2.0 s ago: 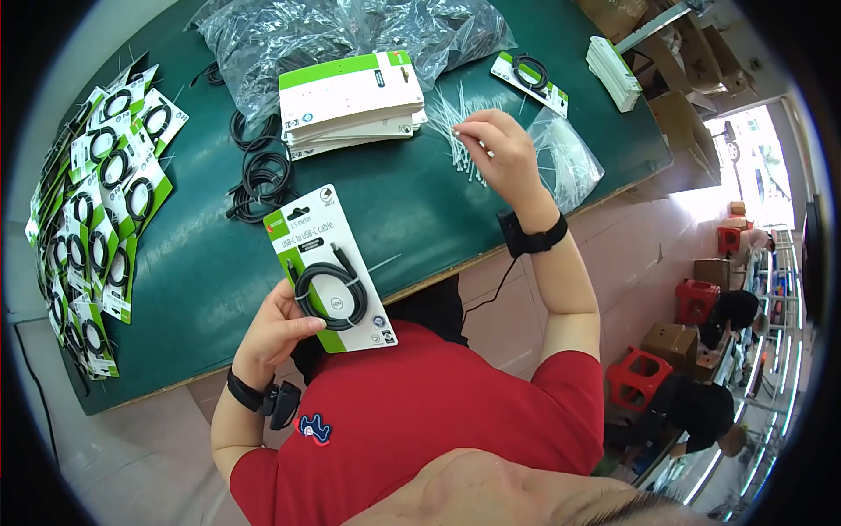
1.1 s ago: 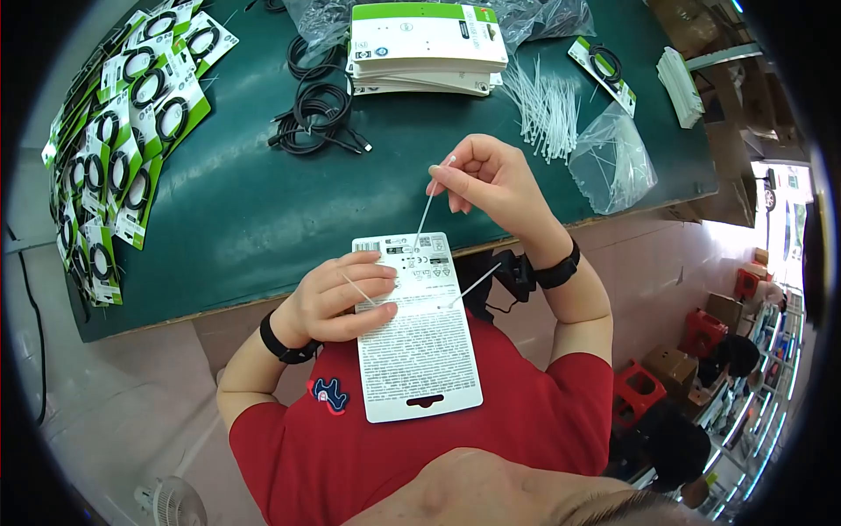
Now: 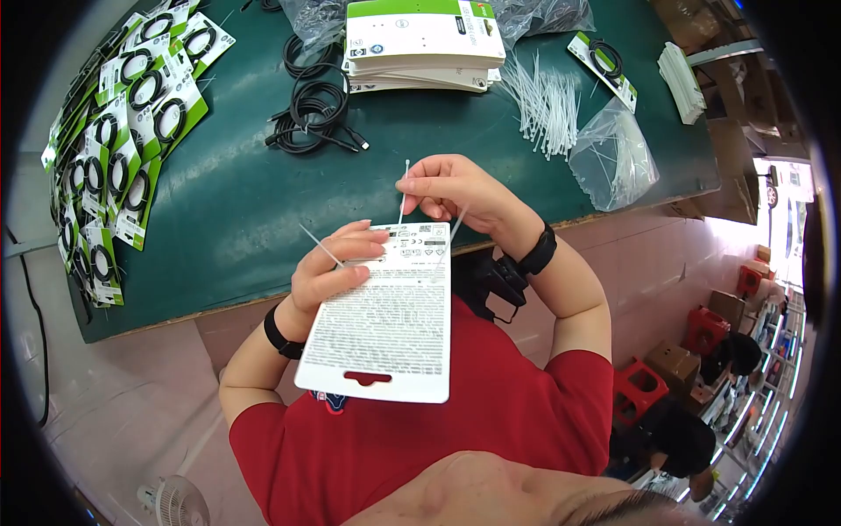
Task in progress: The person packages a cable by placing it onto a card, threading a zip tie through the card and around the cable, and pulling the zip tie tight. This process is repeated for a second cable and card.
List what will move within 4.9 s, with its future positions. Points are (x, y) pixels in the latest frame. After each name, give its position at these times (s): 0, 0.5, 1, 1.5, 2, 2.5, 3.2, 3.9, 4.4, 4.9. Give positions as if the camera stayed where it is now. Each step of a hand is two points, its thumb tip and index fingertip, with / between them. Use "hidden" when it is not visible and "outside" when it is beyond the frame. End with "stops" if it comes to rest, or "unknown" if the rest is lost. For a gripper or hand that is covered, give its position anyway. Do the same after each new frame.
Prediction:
green and white card with black cable attached: (384, 310) (327, 187) (324, 150) (332, 148) (409, 205) (344, 155) (339, 163) (335, 170) (338, 162) (361, 173)
white zip tie: (403, 192) (411, 170) (383, 234) (370, 215) (384, 220) (395, 225) (372, 194) (357, 204) (358, 206) (375, 217)
left hand: (381, 292)/(372, 275) (347, 232)/(315, 184) (335, 206)/(311, 160) (349, 206)/(319, 154) (355, 214)/(350, 185) (346, 188)/(334, 154) unknown
right hand: (400, 185)/(405, 192) (402, 185)/(403, 191) (418, 159)/(413, 155) (381, 233)/(384, 230) (401, 209)/(389, 212) (390, 219)/(385, 215) (382, 195)/(382, 190) (376, 208)/(376, 203) (405, 191)/(399, 169) (409, 211)/(402, 193)

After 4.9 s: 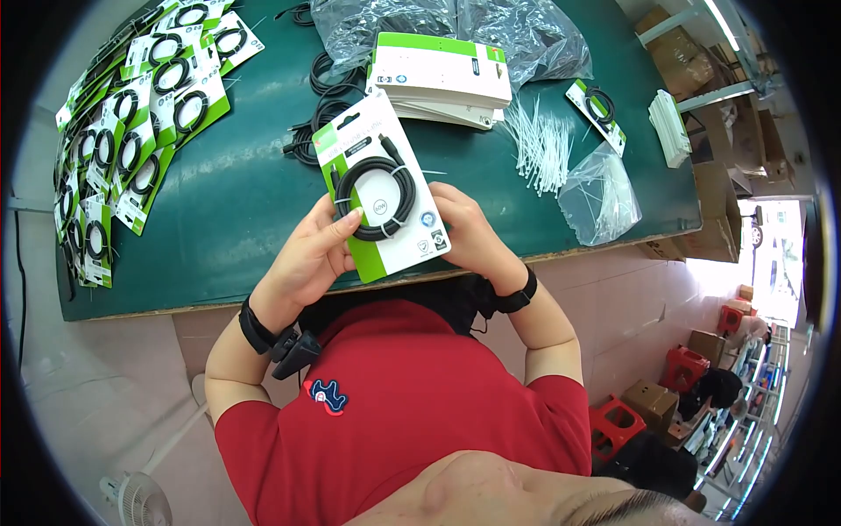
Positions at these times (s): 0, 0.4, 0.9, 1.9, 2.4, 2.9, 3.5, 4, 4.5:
green and white card with black cable attached: (381, 187) (387, 197) (241, 137) (121, 89) (132, 92) stops
coiled black USB cable: (331, 116) (331, 116) (331, 116) (331, 116) (331, 116) (335, 132) (380, 171) (346, 200) (339, 215)
left hand: (354, 208)/(364, 188) (361, 230)/(375, 198) (225, 165)/(219, 140) (139, 95)/(115, 90) (261, 98)/(269, 81) (326, 156)/(338, 142) (369, 222)/(358, 201) (344, 249)/(327, 229) (365, 250)/(362, 233)

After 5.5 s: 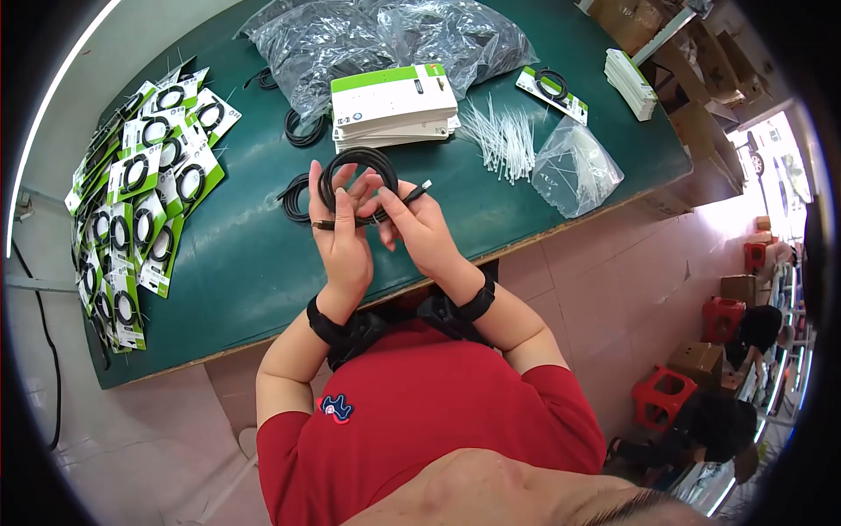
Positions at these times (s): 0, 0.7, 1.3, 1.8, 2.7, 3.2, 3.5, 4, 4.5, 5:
coiled black USB cable: (357, 185) (374, 202) (376, 213) (375, 234) (382, 250) (387, 273) (385, 248) (384, 252) (367, 248) (382, 280)
left hand: (339, 190)/(311, 163) (356, 215)/(341, 172) (348, 205)/(352, 171) (346, 207)/(365, 191) (352, 223)/(382, 211) (369, 236)/(402, 224) (362, 219)/(386, 203) (360, 218)/(390, 214) (334, 207)/(363, 205) (384, 229)/(404, 244)
right hand: (385, 192)/(366, 180) (405, 189)/(383, 173) (403, 184)/(380, 196) (383, 205)/(371, 222) (373, 221)/(374, 241) (377, 251)/(376, 261) (377, 222)/(373, 235) (371, 220)/(370, 240) (398, 202)/(387, 200) (424, 285)/(408, 279)

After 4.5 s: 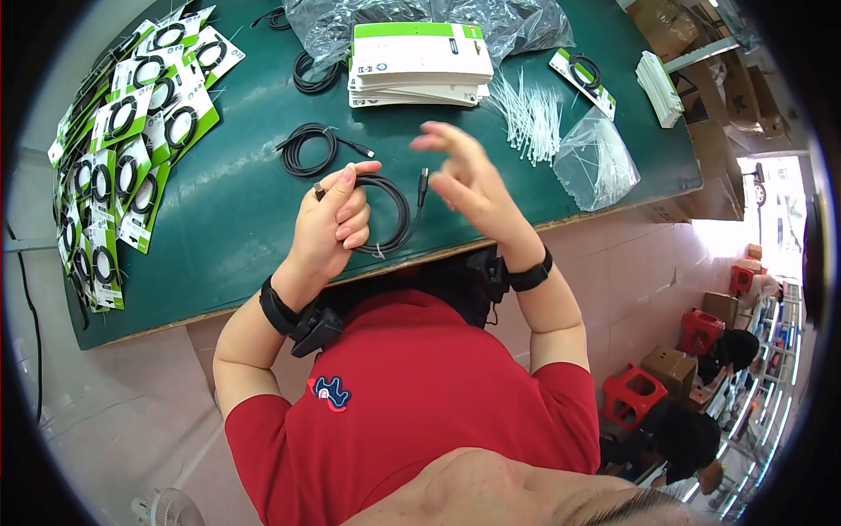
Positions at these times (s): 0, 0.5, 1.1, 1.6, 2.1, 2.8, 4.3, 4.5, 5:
coiled black USB cable: (374, 214) (391, 254) (498, 159) (561, 132) (401, 214) (397, 218) (420, 175) hidden hidden
green and white packaging card: (420, 50) (420, 50) (420, 50) (417, 72) (408, 225) (405, 230) (435, 188) (418, 185) (412, 223)
white zip tie: hidden hidden hidden hidden hidden hidden (528, 141) (515, 164) (447, 166)
left hand: (346, 166)/(379, 167) (401, 197)/(420, 217) (428, 77)/(432, 52) (401, 103)/(419, 79) (395, 256)/(402, 243) (387, 264)/(400, 247) (405, 186)/(410, 178) (404, 168)/(405, 163) (406, 195)/(405, 189)
right hand: (429, 172)/(411, 166) (439, 266)/(423, 258) (504, 207)/(500, 190) (549, 165)/(556, 151) (417, 240)/(411, 230) (420, 245)/(421, 237) (564, 125)/(567, 120) (541, 142)/(547, 138) (460, 155)/(464, 146)

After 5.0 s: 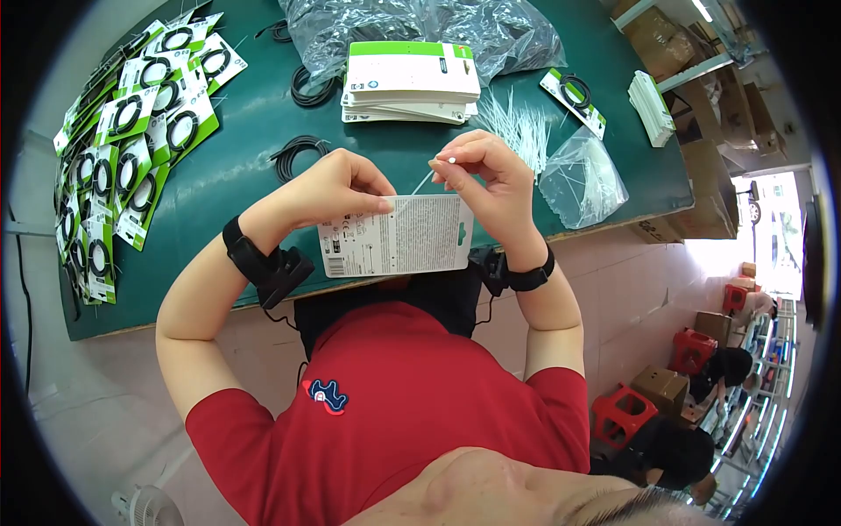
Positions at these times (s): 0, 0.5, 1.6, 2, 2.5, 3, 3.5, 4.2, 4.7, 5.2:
coiled black USB cable: hidden hidden hidden hidden hidden hidden (403, 290) (391, 277) (389, 274) (387, 269)
green and white packaging card: (396, 235) (393, 252) (390, 304) (394, 304) (397, 306) (395, 304) (421, 307) (410, 296) (408, 290) (408, 289)
white zip tie: (426, 180) (417, 197) (386, 270) (386, 276) (391, 281) (392, 278) (398, 284) (408, 292) (404, 282) (401, 288)
left hand: (389, 208)/(389, 202) (388, 228)/(388, 220) (388, 289)/(387, 276) (393, 291)/(387, 277) (392, 295)/(387, 280) (390, 291)/(385, 280) (386, 309)/(388, 293) (378, 312)/(394, 303) (378, 302)/(385, 298) (378, 302)/(385, 294)
right hand: (439, 169)/(442, 161) (429, 187)/(429, 178) (393, 273)/(393, 267) (399, 282)/(398, 276) (408, 286)/(397, 279) (412, 285)/(398, 279) (453, 277)/(442, 268) (425, 291)/(426, 288) (419, 274)/(422, 270) (415, 280)/(413, 275)

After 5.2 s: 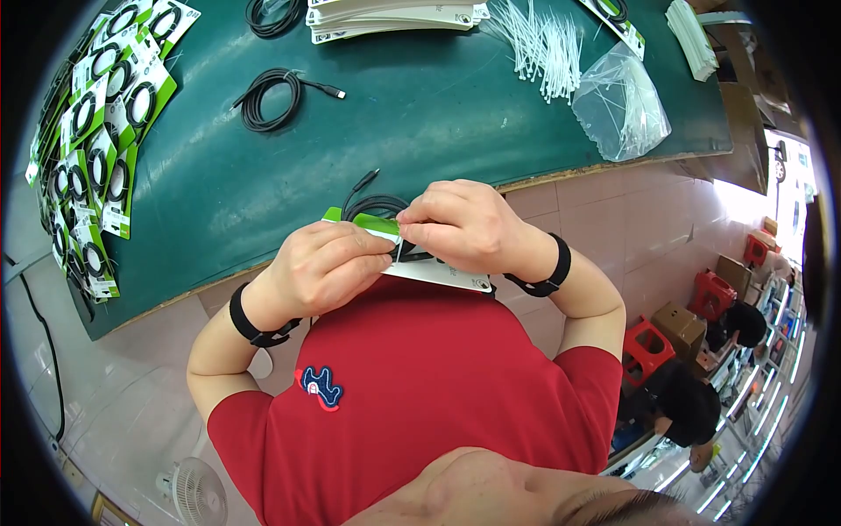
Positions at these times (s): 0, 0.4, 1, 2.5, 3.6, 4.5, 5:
coiled black USB cable: (381, 224) (380, 221) (375, 209) (362, 178) (358, 170) (390, 191) (394, 189)
green and white packaging card: (407, 251) (406, 250) (406, 248) (402, 188) (393, 172) (393, 198) (397, 196)
white zip tie: (399, 247) (396, 246) (391, 254) (385, 219) (391, 215) (400, 218) (400, 216)
left hand: (373, 265)/(380, 259) (371, 262)/(377, 257) (378, 248)/(379, 240) (363, 215)/(362, 210) (369, 224)/(376, 207) (374, 182)/(375, 161) (373, 177)/(383, 156)
right hand: (418, 235)/(413, 230) (417, 239)/(412, 233) (426, 255)/(403, 236) (397, 240)/(384, 223) (423, 212)/(416, 202) (405, 172)/(408, 156) (408, 169)/(398, 150)

